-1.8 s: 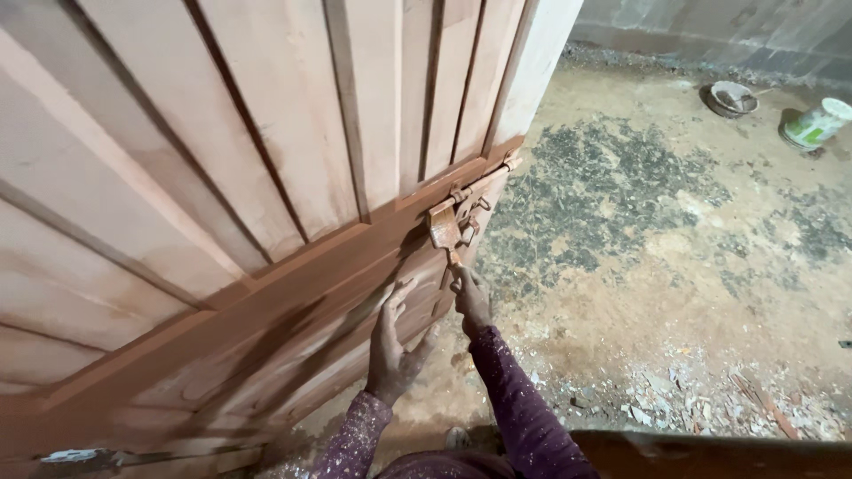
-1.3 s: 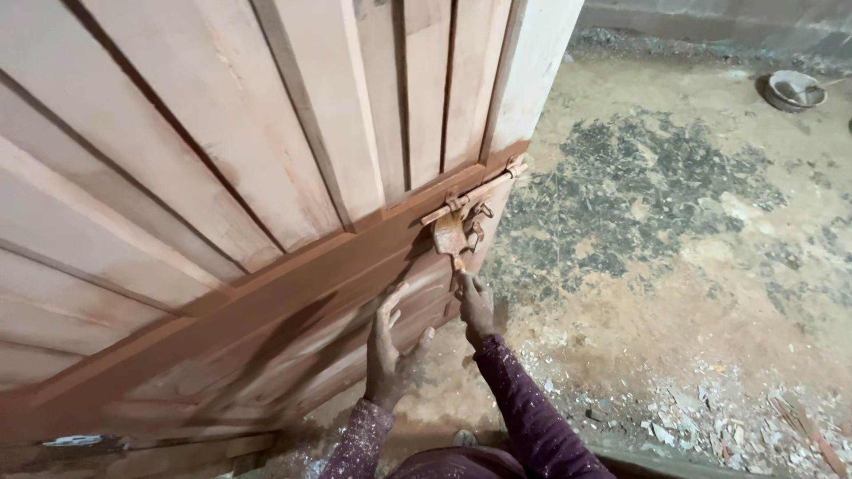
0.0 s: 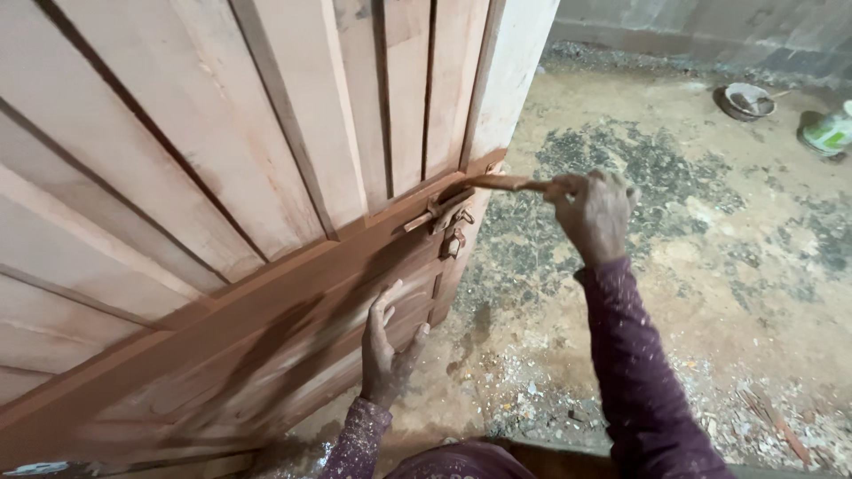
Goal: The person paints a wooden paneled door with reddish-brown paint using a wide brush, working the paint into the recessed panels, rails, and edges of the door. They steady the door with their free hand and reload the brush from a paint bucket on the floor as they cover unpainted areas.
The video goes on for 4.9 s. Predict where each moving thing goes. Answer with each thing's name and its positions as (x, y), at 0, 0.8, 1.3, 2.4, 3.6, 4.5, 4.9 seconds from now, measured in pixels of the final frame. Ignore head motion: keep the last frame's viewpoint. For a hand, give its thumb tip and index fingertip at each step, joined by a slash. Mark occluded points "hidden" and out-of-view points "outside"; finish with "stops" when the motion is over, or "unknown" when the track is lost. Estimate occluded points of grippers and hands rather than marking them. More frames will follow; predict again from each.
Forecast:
wide paintbrush with wooden handle: (513, 184) (490, 172) (480, 182) (518, 147) (534, 171) (526, 183) (531, 195)
left hand: (425, 325)/(393, 283) (401, 352)/(377, 301) (419, 351)/(394, 300) (447, 338)/(417, 295) (444, 334)/(410, 294) (443, 337)/(408, 295) (434, 339)/(397, 299)
right hand: (550, 185)/(555, 185) (513, 163)/(519, 176) (508, 164)/(511, 175) (551, 166)/(556, 165) (561, 182)/(558, 176) (556, 184)/(556, 182) (547, 215)/(534, 219)

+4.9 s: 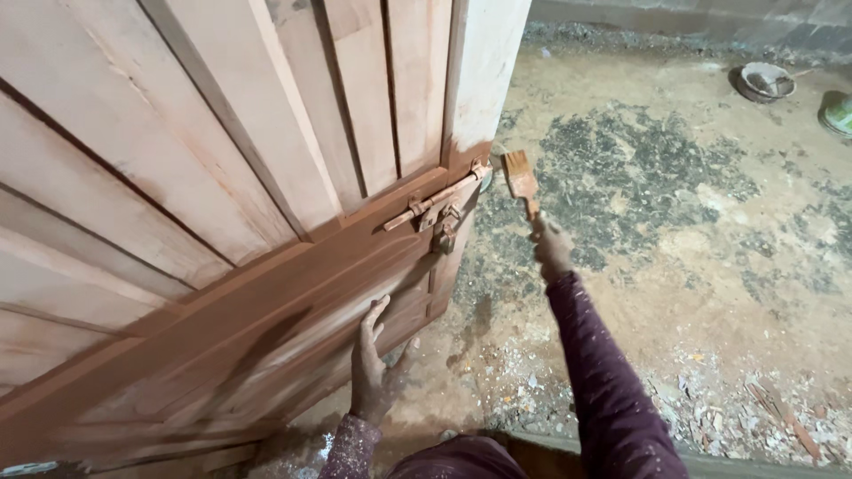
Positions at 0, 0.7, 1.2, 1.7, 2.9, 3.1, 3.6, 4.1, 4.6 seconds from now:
wide paintbrush with wooden handle: (524, 188) (479, 210) (475, 235) (399, 268) (326, 303) (377, 272) (341, 282) (128, 426) (173, 387)
left hand: (416, 341)/(380, 299) (418, 344)/(389, 299) (420, 347)/(389, 299) (318, 415)/(272, 372) (215, 433)/(174, 397) (195, 459)/(152, 427) outside/(115, 463) outside outside
right hand: (540, 208)/(528, 212) (495, 236)/(491, 242) (487, 266)/(483, 273) (408, 326)/(415, 311) (355, 358)/(352, 335) (386, 329)/(392, 302) (361, 338)/(362, 312) (176, 472)/(178, 430) (198, 449)/(213, 402)

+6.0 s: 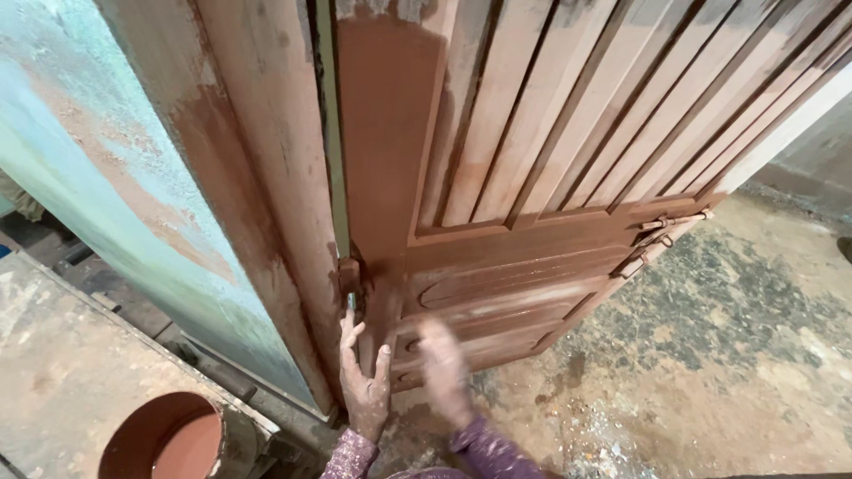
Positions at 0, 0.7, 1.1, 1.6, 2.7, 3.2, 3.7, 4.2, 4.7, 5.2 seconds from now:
wide paintbrush with wooden handle: (414, 295) (409, 250) (399, 187) (415, 165) (394, 266) (440, 153) (406, 257) (411, 229) (445, 142) (388, 312)
left hand: (384, 347)/(362, 324) (358, 349)/(335, 329) (359, 350)/(338, 327) (352, 352)/(331, 329) (359, 353)/(336, 331) (366, 359)/(339, 334) (357, 357)/(332, 334) (365, 357)/(340, 333) (370, 355)/(346, 334) (364, 353)/(339, 331)
right hand: (440, 339)/(440, 315) (425, 325)/(426, 290) (423, 280)/(420, 245) (441, 256)/(438, 215) (424, 325)/(418, 298) (455, 259)/(455, 224) (421, 319)/(416, 292) (424, 297)/(424, 263) (459, 240)/(463, 204) (401, 340)/(398, 317)

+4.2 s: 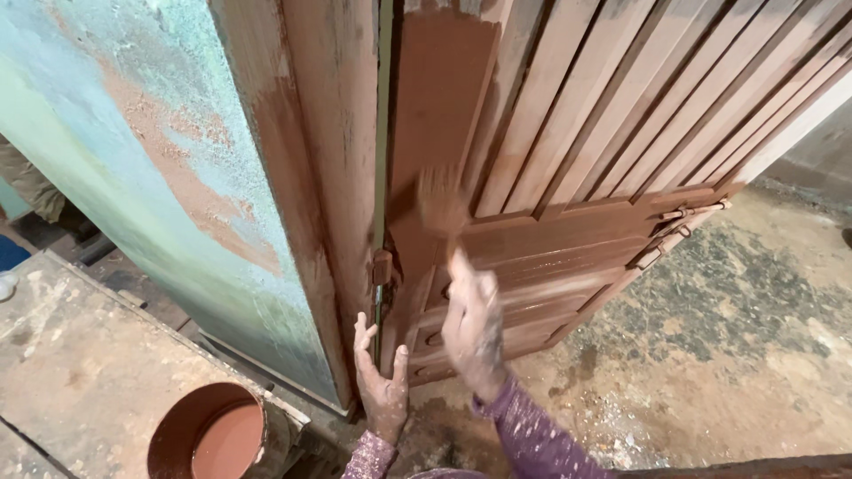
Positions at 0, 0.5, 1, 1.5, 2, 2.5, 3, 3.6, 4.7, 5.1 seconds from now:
wide paintbrush with wooden handle: (447, 220) (489, 131) (424, 301) (454, 111) (436, 215) (413, 283) (511, 85) (471, 153) (492, 281) (555, 263)
left hand: (401, 346)/(374, 323) (406, 344)/(380, 324) (400, 342)/(373, 322) (410, 343)/(383, 322) (399, 342)/(371, 323) (399, 342)/(371, 323) (415, 343)/(390, 322) (413, 345)/(386, 324) (436, 360)/(411, 336) (467, 366)/(451, 342)
right hand: (461, 285)/(460, 252) (502, 227)/(507, 192) (438, 328)/(434, 306) (473, 220)/(475, 179) (456, 283)/(454, 251) (436, 311)/(427, 283) (527, 198)/(534, 162) (486, 247)/(487, 214) (490, 330)/(498, 307) (547, 314)/(559, 292)

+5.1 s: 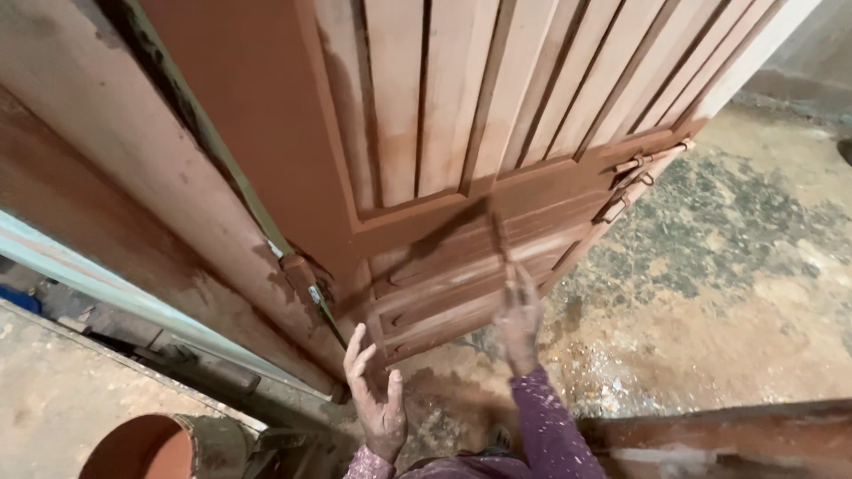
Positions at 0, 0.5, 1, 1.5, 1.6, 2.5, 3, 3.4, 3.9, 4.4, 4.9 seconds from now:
wide paintbrush with wooden handle: (499, 236) (499, 242) (483, 243) (489, 242) (533, 231) (602, 212) (543, 230) (586, 207) (430, 253) (347, 311) (514, 259)
left hand: (395, 368)/(375, 345) (432, 351)/(414, 330) (502, 341)/(486, 317) (516, 310)/(496, 290) (523, 308)/(502, 287) (532, 325)/(512, 303) (531, 317)/(509, 297) (514, 325)/(490, 305) (426, 349)/(403, 335) (335, 362)/(339, 350) (432, 329)/(430, 318)
right hand: (494, 292)/(507, 265) (513, 281)/(510, 264) (512, 279)/(505, 265) (521, 290)/(514, 273) (555, 260)/(549, 243) (599, 253)/(600, 239) (566, 264)/(566, 246) (587, 245)/(586, 232) (446, 306)/(444, 286) (372, 344)/(365, 321) (519, 307)/(528, 291)

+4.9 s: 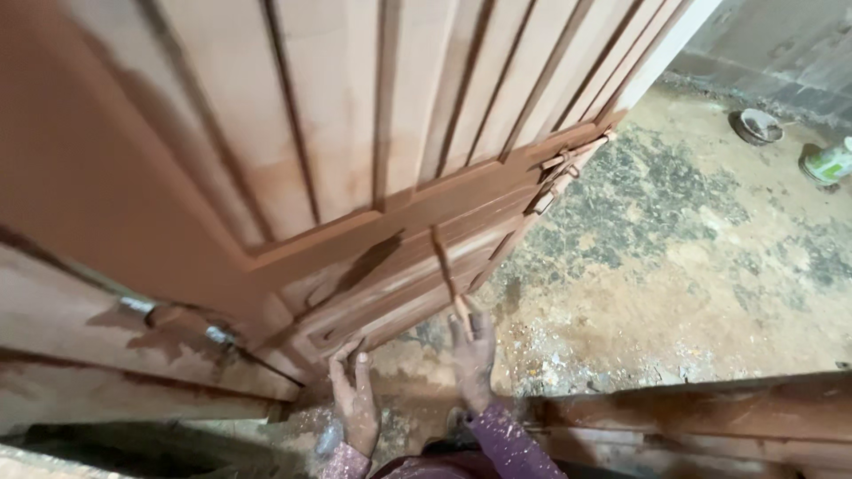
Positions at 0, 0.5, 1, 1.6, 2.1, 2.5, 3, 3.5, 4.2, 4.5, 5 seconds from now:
wide paintbrush with wooden handle: (445, 266) (536, 202) (456, 235) (305, 306) (339, 290) (489, 220) (467, 226) (311, 301) (435, 241) (490, 215) (421, 247)
left hand: (360, 355)/(357, 342) (403, 335)/(395, 320) (349, 352)/(326, 336) (248, 405)/(232, 386) (328, 385)/(309, 370) (398, 357)/(378, 341) (383, 358)/(361, 341) (287, 393)/(286, 375) (372, 357)/(364, 344) (401, 344)/(388, 329) (360, 362)/(345, 349)
right hand: (452, 318)/(461, 300) (537, 244)/(542, 230) (473, 282)/(475, 264) (327, 365)/(331, 337) (374, 333)/(373, 310) (514, 262)/(512, 247) (489, 273)/(487, 257) (348, 357)/(348, 328) (464, 287)/(461, 269) (515, 257)/(514, 240) (443, 298)/(442, 282)

